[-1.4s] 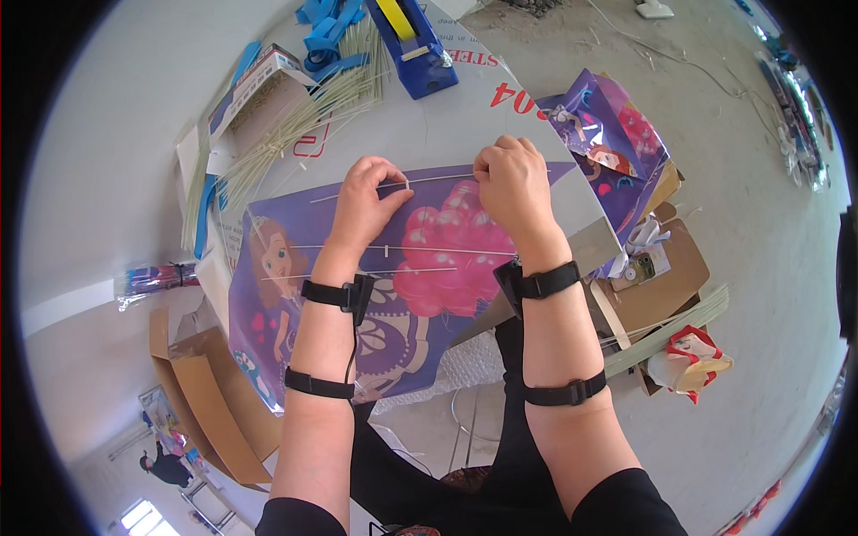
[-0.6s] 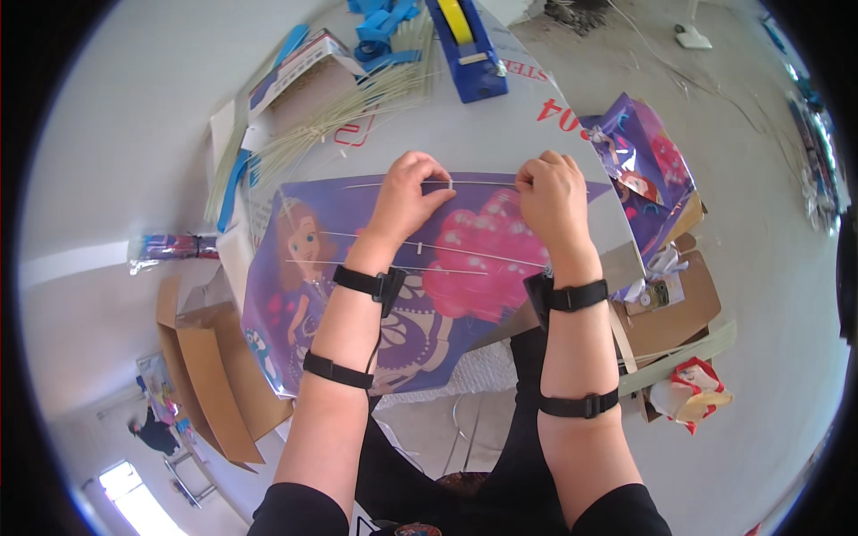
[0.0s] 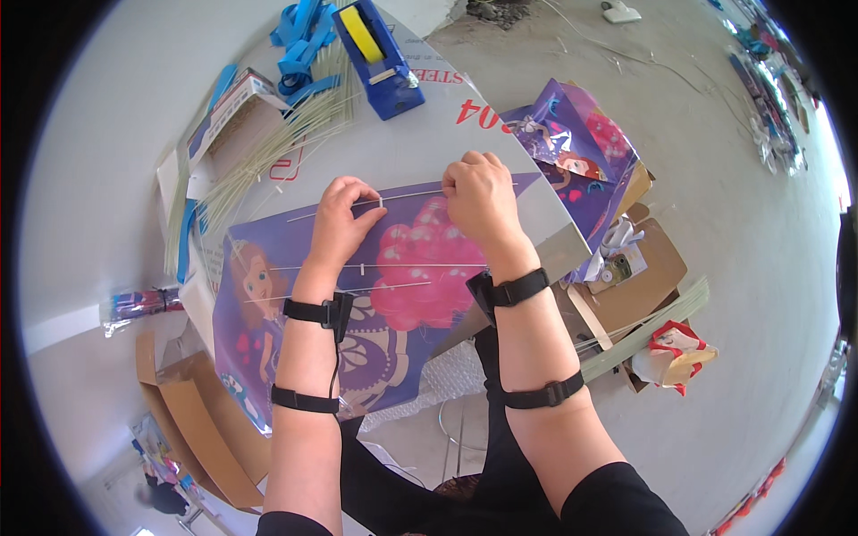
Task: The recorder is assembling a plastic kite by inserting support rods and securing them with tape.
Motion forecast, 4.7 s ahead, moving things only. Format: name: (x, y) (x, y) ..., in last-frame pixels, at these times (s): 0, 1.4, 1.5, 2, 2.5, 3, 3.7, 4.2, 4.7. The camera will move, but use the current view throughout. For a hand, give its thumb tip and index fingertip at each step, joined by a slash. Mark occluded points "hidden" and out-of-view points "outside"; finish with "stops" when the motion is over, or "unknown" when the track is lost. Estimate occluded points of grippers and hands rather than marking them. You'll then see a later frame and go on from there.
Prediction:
thin white rod with connector: (365, 267) (358, 276) (359, 279) (397, 238) (392, 249) (389, 278) (250, 341) (211, 390) (211, 390)
long strip of clear tape: hidden hidden hidden (403, 68) (425, 170) (449, 250) (454, 243) (467, 224) (444, 195)
left hand: (381, 213)/(372, 201) (376, 287)/(381, 280) (383, 286)/(388, 278) (437, 237)/(437, 222) (447, 228)/(442, 208) (448, 222)/(450, 207) (282, 309)/(270, 303) (408, 79)/(405, 91) (296, 126)/(290, 127)
right hand: (458, 194)/(451, 189) (401, 66)/(411, 65) (402, 65)/(410, 65) (398, 58)/(407, 64) (468, 221)/(467, 225) (494, 358)/(490, 363) (517, 362)/(516, 363) (522, 372)/(521, 374) (585, 305)/(584, 303)

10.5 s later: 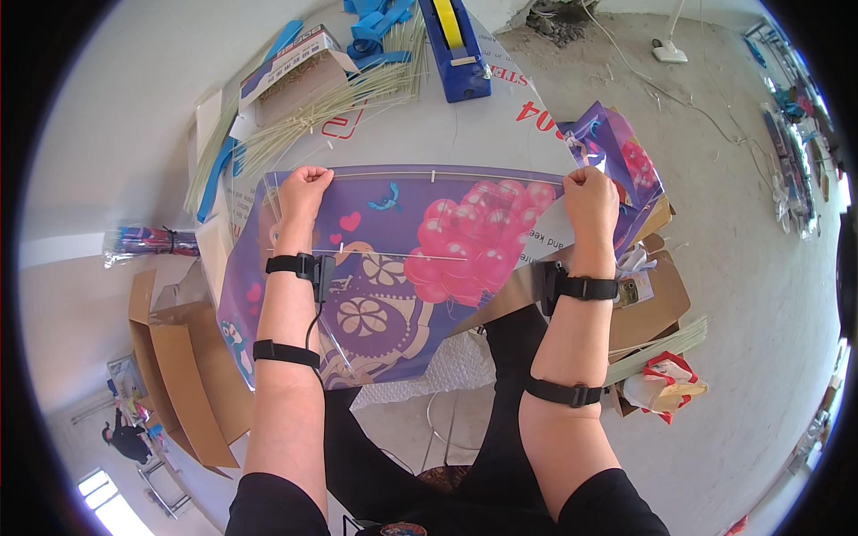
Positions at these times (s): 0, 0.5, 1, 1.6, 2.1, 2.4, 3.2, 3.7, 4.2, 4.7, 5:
left hand: (330, 171)/(325, 173) (335, 171)/(326, 172) (335, 172)/(324, 173) (335, 174)/(316, 173) (329, 183)/(312, 181) (386, 269)/(367, 242) unknown
right hand: (568, 180)/(572, 183) (563, 181)/(572, 183) (562, 181)/(572, 183) (560, 182)/(573, 183) (567, 177)/(588, 174) (581, 148)/(588, 148) (477, 185)/(454, 172) (485, 185)/(459, 174) (610, 200)/(583, 189) (483, 184)/(459, 173) (463, 184)/(442, 174)

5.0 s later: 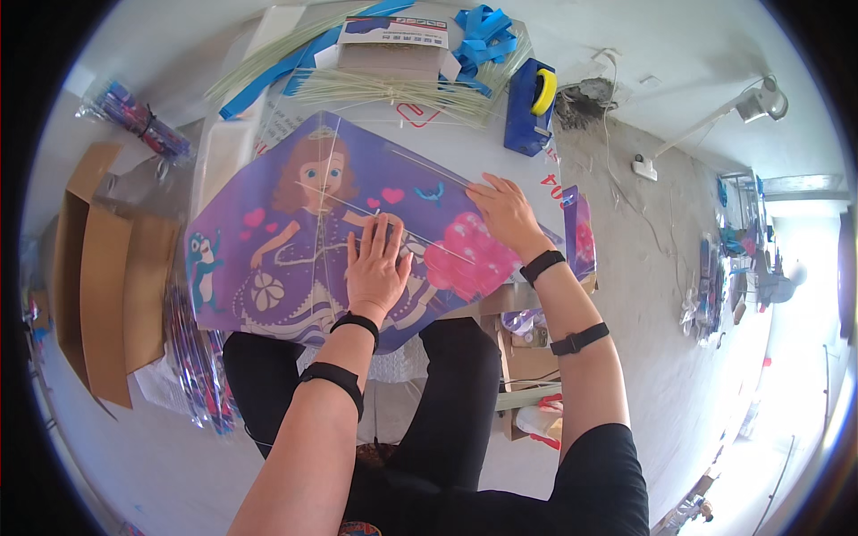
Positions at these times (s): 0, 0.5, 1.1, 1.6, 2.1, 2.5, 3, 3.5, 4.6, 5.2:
right hand: (484, 208)/(471, 193) (453, 194)/(442, 178) (449, 152)/(447, 139) (543, 127)/(542, 130) (544, 131)/(544, 136) (537, 141)/(539, 142) (521, 174)/(523, 173) (490, 198)/(487, 196) (483, 198)/(495, 192) (481, 197)/(495, 191)

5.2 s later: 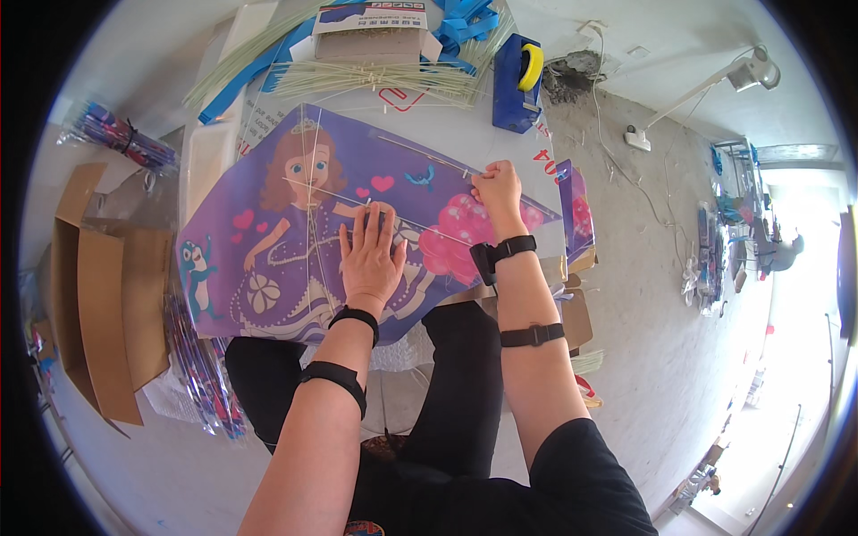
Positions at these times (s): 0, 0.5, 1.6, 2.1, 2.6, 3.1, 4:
right hand: (473, 177)/(486, 170) (474, 177)/(489, 170) (471, 169)/(492, 184) (468, 182)/(490, 179) (529, 103)/(531, 111) (537, 101)/(539, 105) (474, 158)/(470, 159)

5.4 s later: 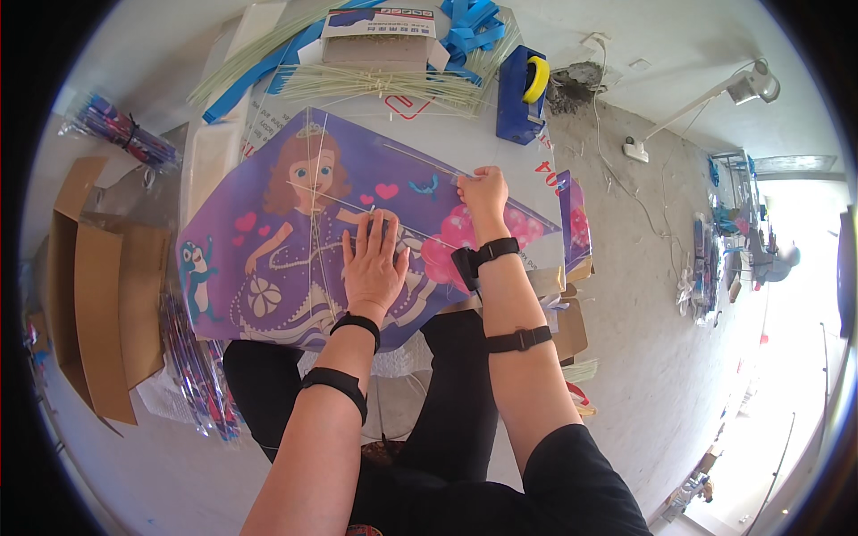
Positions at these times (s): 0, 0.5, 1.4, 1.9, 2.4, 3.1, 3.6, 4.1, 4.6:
purple princess kite sheet: (342, 233) (342, 233) (342, 233) (342, 233) (343, 234) (391, 236) (396, 241) stops
thin white rod with connector: (315, 192) (315, 192) (315, 192) (315, 192) (315, 192) (399, 210) (407, 219) (423, 220) (367, 221)
thin white rod with connector: (374, 213) (374, 213) (374, 213) (374, 213) (374, 213) (374, 213) (464, 244) (490, 248) (606, 293)
right hand: (460, 178)/(474, 174) (464, 175)/(474, 172) (460, 175)/(480, 187) (469, 166)/(485, 180) (435, 246)/(438, 213) (494, 268)/(504, 234) (504, 271)/(510, 253) (521, 271)/(524, 261) (560, 292)/(555, 295)

